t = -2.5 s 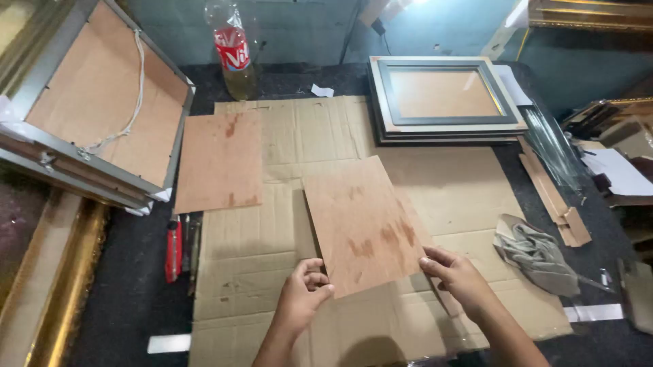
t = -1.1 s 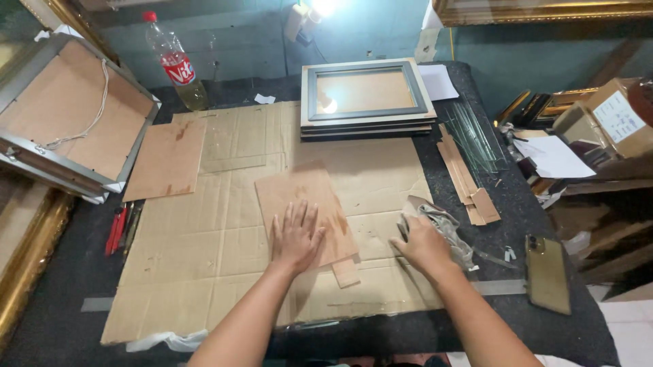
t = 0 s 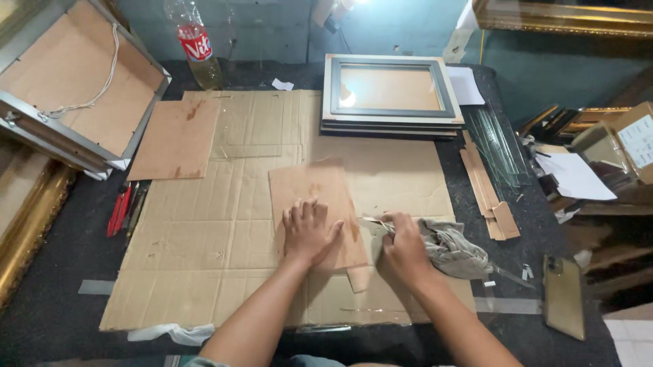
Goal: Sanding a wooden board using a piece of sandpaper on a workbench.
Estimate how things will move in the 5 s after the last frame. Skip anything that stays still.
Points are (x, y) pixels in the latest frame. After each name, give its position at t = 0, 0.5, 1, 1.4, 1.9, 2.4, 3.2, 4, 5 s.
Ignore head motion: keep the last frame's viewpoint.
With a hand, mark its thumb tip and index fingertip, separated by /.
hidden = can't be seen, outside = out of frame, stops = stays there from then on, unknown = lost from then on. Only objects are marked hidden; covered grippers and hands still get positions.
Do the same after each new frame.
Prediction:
folded piece of sandpaper: (380, 223) (367, 245) (366, 251) (359, 233) (355, 212) (350, 187) (349, 189) (341, 163) (359, 224)
left hand: (340, 226)/(324, 211) (341, 223)/(330, 196) (336, 219)/(324, 193) stops
right hand: (388, 241)/(380, 224) (349, 263)/(356, 235) (351, 271)/(355, 241) (345, 249)/(350, 224) (339, 225)/(347, 204) (332, 201)/(341, 180) (336, 204)/(341, 181) (327, 170)/(334, 153) (343, 238)/(349, 213)

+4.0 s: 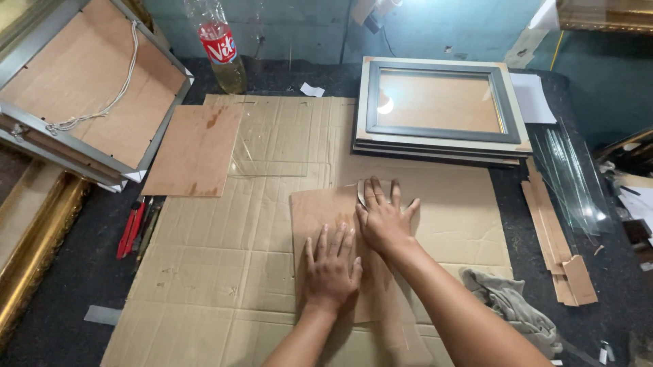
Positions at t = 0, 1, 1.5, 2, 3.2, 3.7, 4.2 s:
folded piece of sandpaper: (374, 195) (392, 275) (402, 308) (388, 272) (401, 303) (420, 287) (408, 313)
left hand: (358, 261)/(352, 229) (357, 262)/(351, 232) (354, 267)/(338, 238) (340, 273)/(331, 248) (348, 271)/(331, 244) stops
right hand: (357, 204)/(366, 181) (373, 293)/(381, 259) (381, 334)/(388, 294) (370, 293)/(374, 260) (381, 328)/(388, 289) (419, 306)/(416, 282) (388, 339)/(394, 304)

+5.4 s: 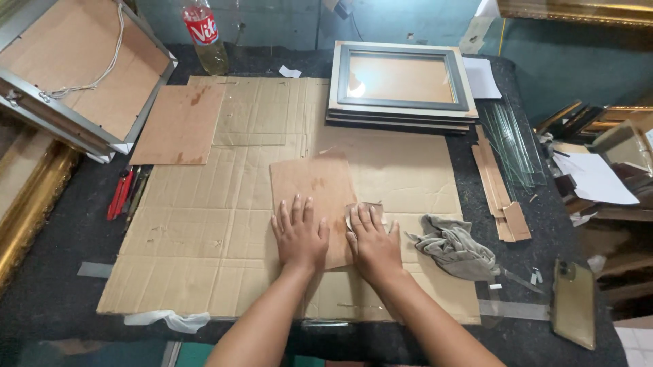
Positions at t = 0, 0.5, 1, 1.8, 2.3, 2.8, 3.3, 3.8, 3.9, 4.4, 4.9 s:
folded piece of sandpaper: (365, 216) (362, 198) (359, 190) (353, 170) (351, 163) (361, 223) (350, 159) (367, 229) (362, 207) (372, 254) (368, 231)
left hand: (324, 222)/(310, 202) (328, 222)/(315, 203) (334, 227)/(323, 198) (333, 221)/(322, 192) (334, 221)/(323, 191) (334, 223)/(319, 194) stops
right hand: (348, 235)/(351, 212) (345, 214)/(348, 193) (343, 205)/(347, 185) (339, 184)/(342, 166) (338, 175)/(342, 159) (345, 241)/(352, 216) (334, 171)/(340, 153) (355, 248)/(355, 224) (347, 223)/(351, 202) (361, 278)/(360, 248) (354, 252)/(356, 226)

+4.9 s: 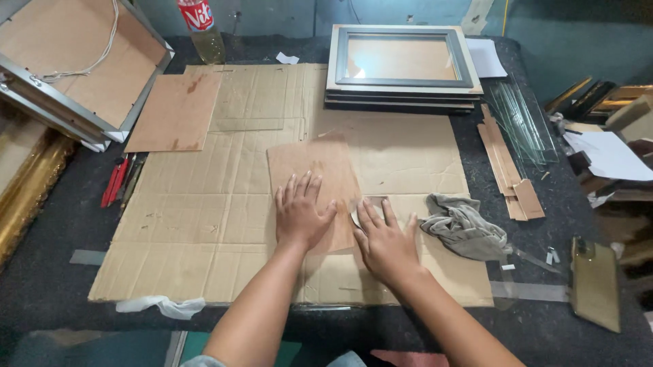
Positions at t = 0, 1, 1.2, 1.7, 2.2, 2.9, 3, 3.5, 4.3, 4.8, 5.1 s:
folded piece of sandpaper: (370, 211) (376, 237) (382, 248) (372, 226) (372, 222) (358, 177) (354, 163) (353, 159) (353, 158) (352, 157) (350, 148)
right hand: (356, 233)/(358, 207) (366, 263)/(364, 234) (382, 271)/(373, 255) (358, 249)/(360, 221) (359, 245)/(360, 221) (345, 195)/(348, 175) (340, 180)/(345, 162) (339, 175)/(345, 157) (341, 174)/(345, 157) (341, 172)/(343, 155) (336, 156)/(340, 140)

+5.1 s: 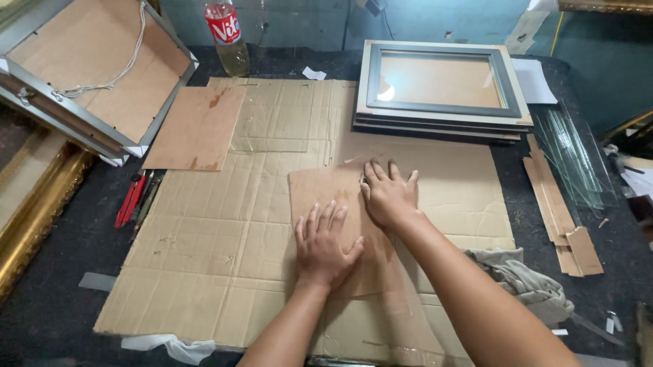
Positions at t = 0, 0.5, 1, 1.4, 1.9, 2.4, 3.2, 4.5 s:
folded piece of sandpaper: (379, 177) (380, 184) (382, 173) (382, 194) (405, 209) (430, 206) (377, 175) (377, 181)
right hand: (363, 185)/(367, 167) (365, 192)/(369, 174) (360, 178)/(365, 158) (382, 207)/(372, 194) (402, 217)/(419, 174) (421, 213)/(438, 214) (368, 186)/(370, 170) (371, 195)/(370, 179)

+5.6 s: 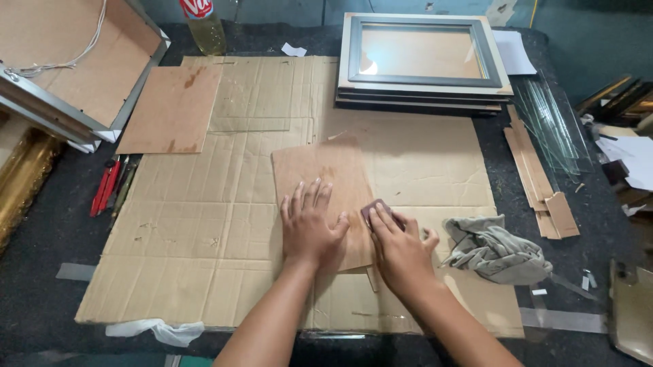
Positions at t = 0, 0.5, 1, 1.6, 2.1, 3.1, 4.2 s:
folded piece of sandpaper: (379, 215) (383, 234) (388, 255) (387, 234) (382, 229) (376, 203) (363, 166)
right hand: (378, 238)/(371, 216) (374, 258)/(370, 233) (386, 281)/(378, 254) (376, 248)/(374, 227) (378, 246)/(371, 225) (375, 225)/(369, 205) (361, 183)/(357, 166)

